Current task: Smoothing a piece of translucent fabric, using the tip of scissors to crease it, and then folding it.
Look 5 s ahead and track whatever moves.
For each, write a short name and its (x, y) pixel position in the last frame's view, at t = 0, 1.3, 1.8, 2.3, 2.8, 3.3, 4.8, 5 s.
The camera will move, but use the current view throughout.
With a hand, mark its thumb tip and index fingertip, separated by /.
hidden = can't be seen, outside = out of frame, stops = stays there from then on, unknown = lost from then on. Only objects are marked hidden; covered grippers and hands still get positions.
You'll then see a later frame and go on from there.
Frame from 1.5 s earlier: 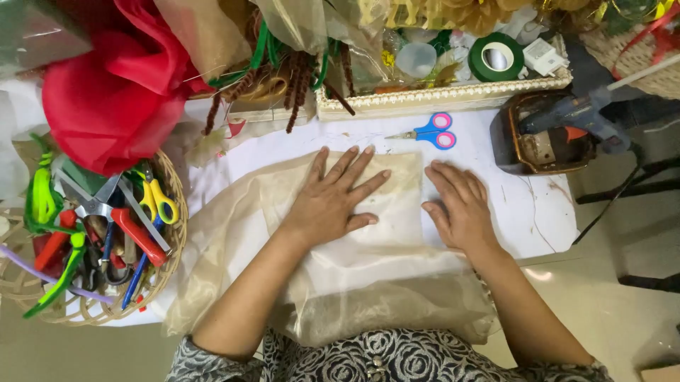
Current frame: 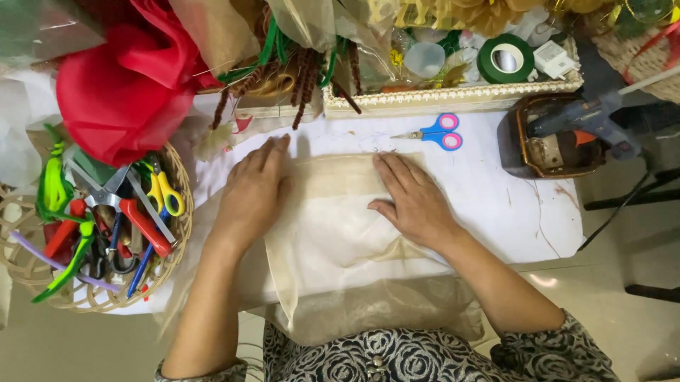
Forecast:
left hand: (285, 182)/(286, 139) (262, 177)/(263, 172) (261, 180)/(258, 160) (254, 161)/(255, 157) (251, 152)/(250, 148) (252, 148)/(253, 141) (310, 201)/(301, 187) (313, 204)/(310, 168)

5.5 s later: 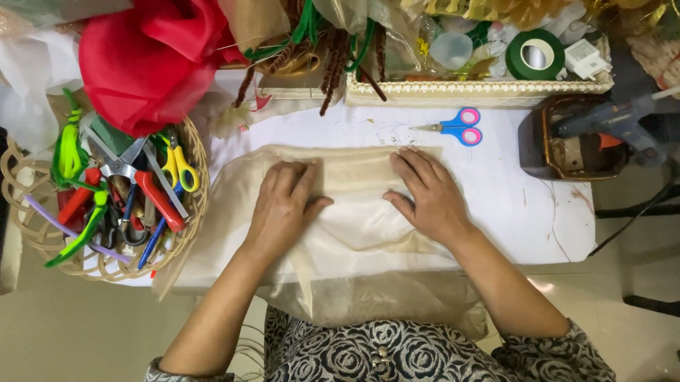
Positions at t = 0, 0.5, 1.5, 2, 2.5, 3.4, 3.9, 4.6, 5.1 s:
left hand: (331, 203)/(318, 163) (329, 211)/(310, 164) (291, 153)/(291, 152) (294, 153)/(290, 138) (292, 158)/(299, 146) (301, 158)/(304, 145) (304, 145)/(304, 159) (304, 162)/(305, 157) (303, 160)/(306, 161)
right hand: (384, 193)/(392, 157) (384, 193)/(391, 157) (385, 194)/(393, 158) (395, 186)/(399, 155) (420, 160)/(426, 140) (441, 153)/(447, 141) (445, 148)/(449, 134) stops

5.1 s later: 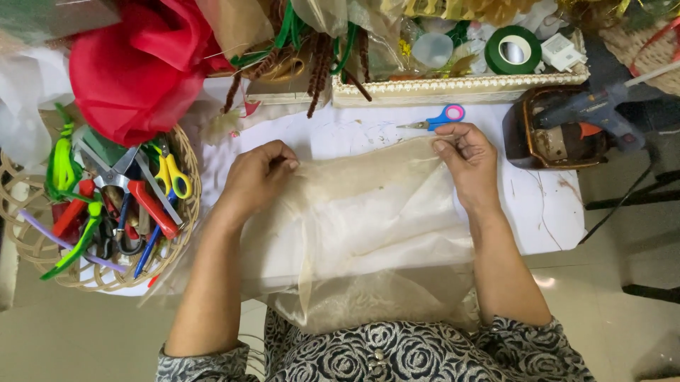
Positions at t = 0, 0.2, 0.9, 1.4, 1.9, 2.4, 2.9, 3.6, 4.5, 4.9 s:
left hand: (292, 164)/(296, 164) (285, 152)/(285, 149) (288, 155)/(283, 150) (289, 163)/(285, 146) (291, 160)/(288, 163) (291, 148)/(291, 151) (291, 159)/(287, 152) (288, 160)/(297, 158) (298, 161)/(289, 152) (294, 160)/(289, 148)
right hand: (435, 144)/(439, 130) (434, 147)/(439, 130) (425, 157)/(420, 148) (433, 156)/(449, 138) (430, 144)/(422, 130) (441, 135)/(438, 128) (438, 154)/(441, 139) (438, 147)/(425, 146) (441, 141)/(436, 132) (438, 145)/(433, 129)

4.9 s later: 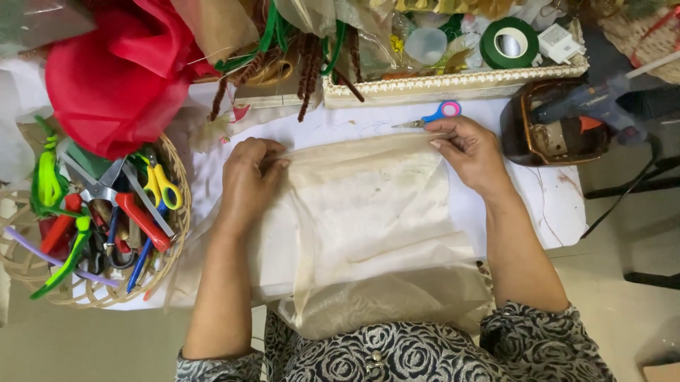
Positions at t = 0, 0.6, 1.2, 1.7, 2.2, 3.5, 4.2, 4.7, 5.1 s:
left hand: (286, 163)/(281, 152) (278, 154)/(280, 149) (283, 161)/(281, 140) (286, 161)/(287, 143) (284, 161)/(284, 142) (277, 162)/(276, 146) (276, 160)/(270, 141) (282, 159)/(277, 149) (279, 161)/(278, 156)
right hand: (434, 143)/(429, 127) (446, 134)/(439, 127) (444, 131)/(443, 121) (443, 131)/(440, 120) (445, 127)/(442, 124) (431, 144)/(433, 132) (435, 137)/(437, 114) (434, 137)/(433, 120) (437, 135)/(439, 117)

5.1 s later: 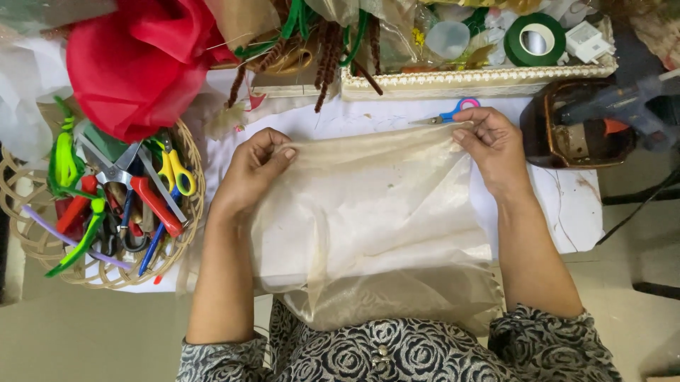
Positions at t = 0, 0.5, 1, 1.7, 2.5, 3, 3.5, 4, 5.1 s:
left hand: (294, 152)/(293, 147) (287, 142)/(287, 139) (286, 139)/(288, 136) (288, 139)/(288, 136) (293, 143)/(293, 143) (291, 142)/(290, 143) (292, 143)/(290, 145) stops
right hand: (455, 133)/(458, 115) (453, 136)/(459, 116) (452, 139)/(457, 116) (457, 134)/(459, 116) (470, 119)/(469, 120) (472, 119)/(471, 122) (465, 123)/(475, 119) (462, 115)/(460, 100) (463, 110)/(460, 97)

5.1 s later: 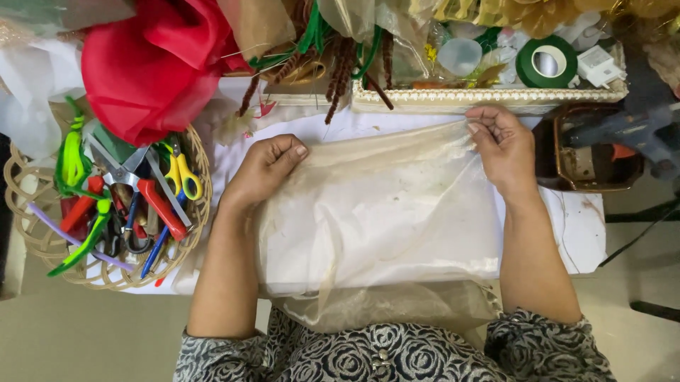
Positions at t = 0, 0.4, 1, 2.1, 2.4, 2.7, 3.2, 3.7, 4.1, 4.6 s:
left hand: (305, 148)/(307, 161) (310, 158)/(309, 162) (316, 167)/(313, 152) (304, 153)/(299, 150) (299, 153)/(295, 152) (310, 157)/(299, 154) (307, 156)/(296, 151) (316, 158)/(319, 154) (329, 173)/(327, 167) (387, 206)/(376, 150)
right hand: (472, 126)/(469, 113) (472, 126)/(470, 112) (479, 126)/(481, 113) (469, 144)/(469, 128) (467, 145)/(466, 133) stops

